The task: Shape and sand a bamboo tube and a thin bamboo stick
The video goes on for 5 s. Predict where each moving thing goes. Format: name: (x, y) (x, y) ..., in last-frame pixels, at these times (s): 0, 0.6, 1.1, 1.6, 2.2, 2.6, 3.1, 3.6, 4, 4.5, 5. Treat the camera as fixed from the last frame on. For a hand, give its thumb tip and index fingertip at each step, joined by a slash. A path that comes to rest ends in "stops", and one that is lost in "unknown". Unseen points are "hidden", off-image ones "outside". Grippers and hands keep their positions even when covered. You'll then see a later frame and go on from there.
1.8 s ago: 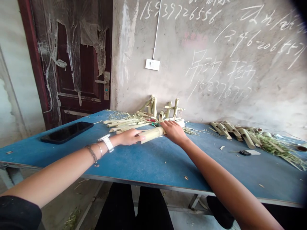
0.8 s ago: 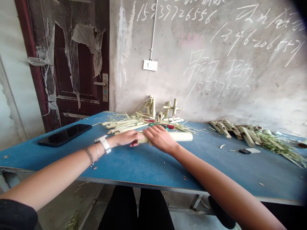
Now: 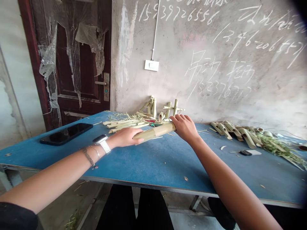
thick pale bamboo tube: (157, 132) (163, 133) (158, 133) (155, 131) (160, 136) (156, 130) (155, 131) (159, 137) (158, 134) (156, 132) (162, 135)
left hand: (142, 140)/(141, 137) (145, 144)/(144, 144) (145, 139)/(146, 143) (141, 140)/(144, 129) (143, 144)/(145, 134) (146, 139)/(146, 128) (145, 139)/(145, 129) (145, 145)/(147, 134) (147, 140)/(149, 132) (143, 142)/(148, 128) (144, 145)/(148, 133)
right hand: (175, 124)/(171, 119) (155, 132)/(151, 129) (175, 122)/(172, 118) (176, 127)/(173, 123) (152, 136)/(148, 132) (174, 122)/(170, 117) (178, 122)/(175, 116) (155, 139)/(152, 136) (173, 126)/(171, 123) (174, 128)/(173, 123) (154, 136)/(152, 133)

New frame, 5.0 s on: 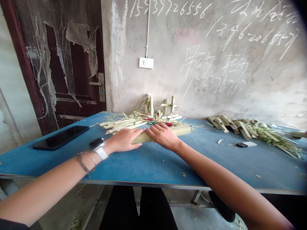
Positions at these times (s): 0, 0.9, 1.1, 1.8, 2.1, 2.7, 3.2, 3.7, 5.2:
thick pale bamboo tube: (159, 134) (153, 130) (156, 130) (156, 133) (156, 131) stops
left hand: (142, 144)/(145, 131) (143, 136)/(147, 134) (141, 134)/(146, 137) (143, 142)/(147, 130) (140, 138)/(147, 129) stops
right hand: (151, 134)/(150, 132) (170, 120)/(167, 115) (159, 126)/(156, 122) (154, 137)/(152, 132) (160, 136)/(157, 130) (160, 125)/(158, 124) (159, 129)/(157, 128) (160, 127)/(158, 127) (161, 125)/(159, 126)

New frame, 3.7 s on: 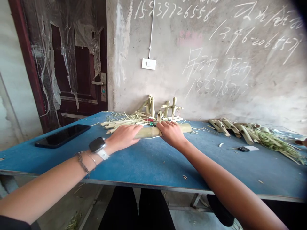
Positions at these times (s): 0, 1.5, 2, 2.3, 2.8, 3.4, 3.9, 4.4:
left hand: (139, 139)/(142, 130) (141, 140)/(142, 130) (142, 141)/(143, 131) (144, 146)/(145, 142) (143, 147)/(144, 144) (140, 141)/(143, 133) (141, 144)/(142, 136) (141, 145)/(145, 139)

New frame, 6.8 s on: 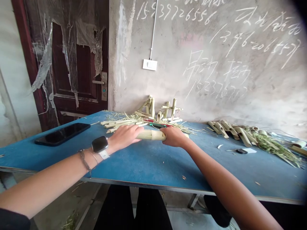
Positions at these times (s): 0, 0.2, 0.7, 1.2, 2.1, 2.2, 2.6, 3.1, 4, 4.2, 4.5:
thick pale bamboo tube: (158, 135) (157, 131) (156, 132) (157, 133) (156, 133) (157, 131) (156, 136) (156, 136) (151, 130) (151, 130) (149, 134)
left hand: (140, 139)/(141, 130) (141, 142)/(141, 138) (140, 142)/(141, 137) (139, 143)/(141, 137) (137, 130)/(142, 126) (138, 135)/(142, 129) (138, 137)/(142, 131) (136, 137)/(141, 130) (136, 136)/(138, 128) (136, 137)/(137, 128) (137, 140)/(137, 133)
right hand: (164, 138)/(162, 135) (162, 127)/(160, 128) (161, 129)/(159, 129) (162, 129)/(159, 130) (163, 135)/(161, 132) (163, 130)/(162, 129) (164, 138)/(161, 135) (163, 139)/(161, 136) (173, 130)/(172, 126) (174, 129)/(172, 124) (171, 139)/(167, 132)

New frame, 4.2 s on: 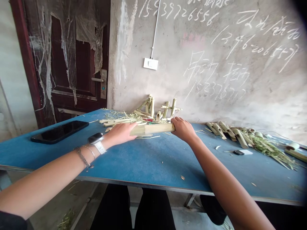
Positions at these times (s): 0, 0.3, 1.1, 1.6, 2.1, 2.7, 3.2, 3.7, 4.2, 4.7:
thick pale bamboo tube: (151, 129) (149, 134) (148, 139) (147, 139) (146, 139) stops
dark sandpaper piece: hidden hidden (171, 137) (158, 137) (153, 139) (159, 141) (152, 138) (149, 137) stops
left hand: (135, 136)/(137, 127) (136, 139)/(136, 132) (135, 144)/(137, 136) stops
right hand: (173, 129)/(172, 124) (170, 138)/(166, 131) (168, 130)/(162, 129) (156, 137)/(151, 134) (152, 140)/(147, 139) (158, 148)/(155, 140) (152, 144)/(149, 137) (150, 145)/(145, 132) stops

